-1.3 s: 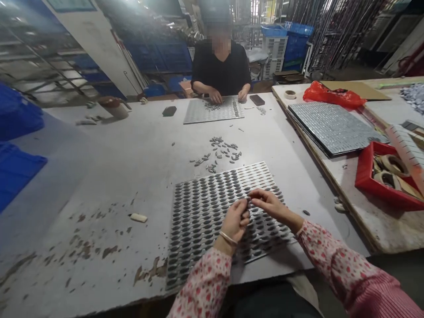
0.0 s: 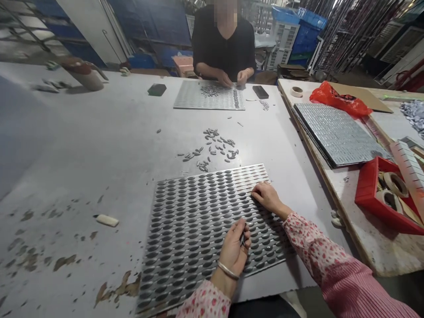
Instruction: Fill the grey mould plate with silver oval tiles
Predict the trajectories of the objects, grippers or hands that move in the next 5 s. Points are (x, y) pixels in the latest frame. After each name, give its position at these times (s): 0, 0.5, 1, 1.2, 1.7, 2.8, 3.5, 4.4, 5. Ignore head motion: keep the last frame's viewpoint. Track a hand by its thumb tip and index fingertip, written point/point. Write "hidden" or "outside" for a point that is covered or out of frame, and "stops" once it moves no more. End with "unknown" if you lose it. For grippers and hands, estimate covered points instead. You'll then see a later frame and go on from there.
handful of silver oval tiles: (242, 237) (245, 236) (248, 230) (252, 226) (253, 225) (255, 220) (252, 219) stops
left hand: (245, 220)/(244, 223) (246, 219)/(246, 221) (247, 213)/(249, 216) (250, 210)/(253, 211) (253, 215)/(253, 212) (255, 213)/(256, 208) (250, 208)/(251, 206) (249, 204)/(248, 204) (249, 211)/(252, 208)
right hand: (253, 193)/(254, 194) (254, 193)/(256, 195) (254, 203)/(254, 201) (257, 212)/(255, 209) (262, 193)/(261, 194) (271, 192)/(271, 193) (254, 198)/(255, 200) (255, 201)/(255, 202) (263, 190)/(262, 189)

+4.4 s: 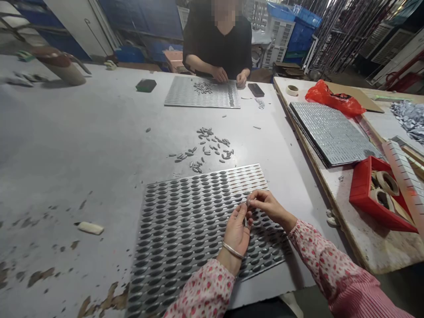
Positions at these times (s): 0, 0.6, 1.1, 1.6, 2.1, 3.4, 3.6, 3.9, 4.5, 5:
silver oval tile: hidden hidden hidden hidden hidden hidden (240, 202) (242, 192) (247, 190) hidden
left hand: (245, 206)/(244, 205) (245, 212)/(248, 209) (249, 215)/(250, 209) (251, 207)/(252, 209) (251, 211)/(253, 210) (242, 209)/(239, 208) (244, 206)/(240, 204) (242, 207)/(239, 203) (241, 211)/(244, 208) (244, 204)/(246, 207)
right hand: (251, 203)/(252, 203) (259, 190)/(258, 189) (256, 187)/(257, 189) (254, 210)/(252, 209) (266, 186)/(267, 188) (240, 191)/(242, 194) (242, 201)/(244, 203) (247, 192)/(247, 193) (247, 188)/(249, 189) (249, 201)/(249, 201)

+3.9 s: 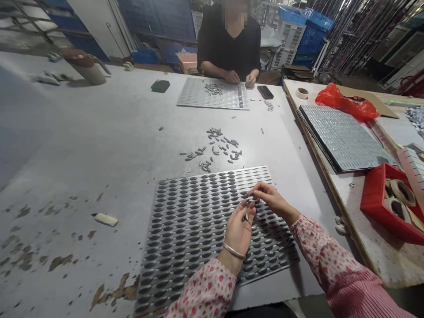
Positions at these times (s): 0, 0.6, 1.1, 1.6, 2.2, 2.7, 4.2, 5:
left hand: (248, 208)/(246, 204) (247, 212)/(250, 209) (250, 205)/(253, 208) (248, 210)/(251, 207) (250, 210)/(251, 209) (251, 206)/(253, 202) (254, 211)/(254, 211) (239, 200)/(241, 201)
right hand: (254, 193)/(254, 194) (253, 190)/(255, 190) (256, 202)/(255, 202) (262, 186)/(264, 188) (262, 187)/(263, 188) (256, 207)/(253, 205) (270, 185)/(270, 186) (246, 188)/(242, 188)

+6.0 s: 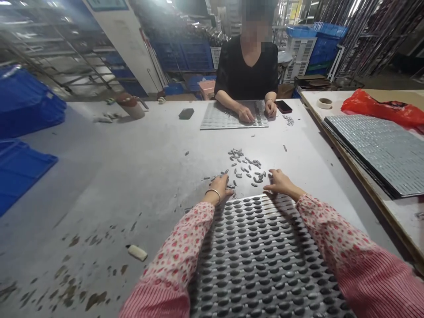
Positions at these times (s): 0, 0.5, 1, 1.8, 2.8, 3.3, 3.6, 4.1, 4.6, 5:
handful of silver oval tiles: (258, 177) (242, 169) (238, 174) (270, 214) (263, 250) (268, 274) (275, 279) (272, 282) (276, 279) (284, 271)
left hand: (232, 193)/(230, 180) (247, 172)/(244, 169) (239, 164)/(239, 167) (264, 195)/(264, 197) (254, 226)/(254, 223) (262, 245)/(262, 242) (268, 251)/(269, 248) (266, 252)/(267, 249) (265, 244)/(266, 242) (268, 238)/(270, 236)
right hand: (265, 188)/(267, 175) (244, 177)/(244, 171) (244, 165)/(240, 162) (286, 197)/(286, 198) (282, 208)/(279, 207) (282, 208)/(280, 210) (279, 207)/(278, 207) (270, 210)/(269, 210) (266, 208)/(269, 207) (279, 239)/(275, 238)

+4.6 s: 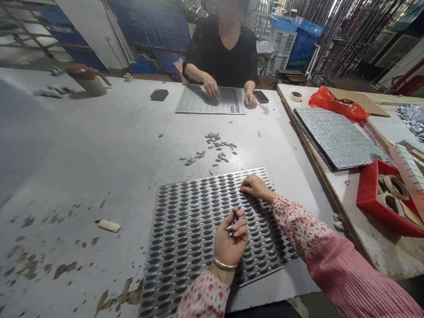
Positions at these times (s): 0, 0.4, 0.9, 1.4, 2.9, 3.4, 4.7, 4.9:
handful of silver oval tiles: (233, 224) (237, 219) (248, 222) (252, 213) (252, 217) (250, 210) (241, 209) (241, 212)
left hand: (234, 214)/(235, 212) (237, 209)/(239, 206) (248, 206)/(251, 208) (251, 207)/(253, 204) (253, 208)/(254, 205) (249, 200)/(250, 202) (241, 204)/(242, 199) (242, 205)/(244, 199)
right hand: (240, 189)/(243, 188) (246, 208)/(243, 209) (261, 202)/(262, 200) (262, 185)/(261, 189) (267, 184)/(267, 186) (254, 201)/(253, 199) (249, 182)/(250, 186) (251, 183)/(252, 186)

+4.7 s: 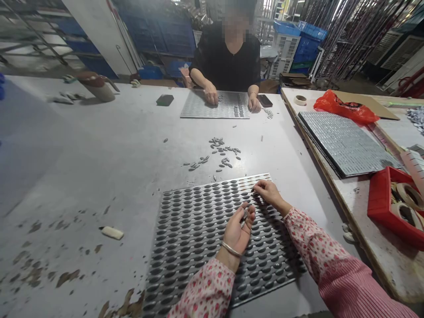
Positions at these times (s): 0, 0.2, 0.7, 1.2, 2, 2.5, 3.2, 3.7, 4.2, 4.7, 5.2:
handful of silver oval tiles: (245, 216) (245, 219) (247, 219) (250, 216) (253, 218) (252, 218) (249, 217) (243, 217) (244, 216) (248, 207) (247, 210)
left hand: (244, 210)/(246, 205) (246, 211)/(247, 205) (248, 208)/(248, 207) (249, 209)/(251, 206) (254, 204)/(254, 206) (251, 209)/(254, 206) (250, 208)/(251, 201) (242, 209)/(244, 207) (243, 207)/(243, 207) (246, 202)/(248, 200) (244, 207)/(246, 202)
right hand: (253, 187)/(254, 191) (254, 188)/(256, 191) (253, 194)/(253, 195) (263, 186)/(264, 189) (258, 204)/(255, 204) (273, 186)/(273, 188) (253, 210)/(249, 207) (246, 187)/(244, 188) (246, 187)/(247, 189) (253, 187)/(250, 187) (254, 186)/(254, 188)

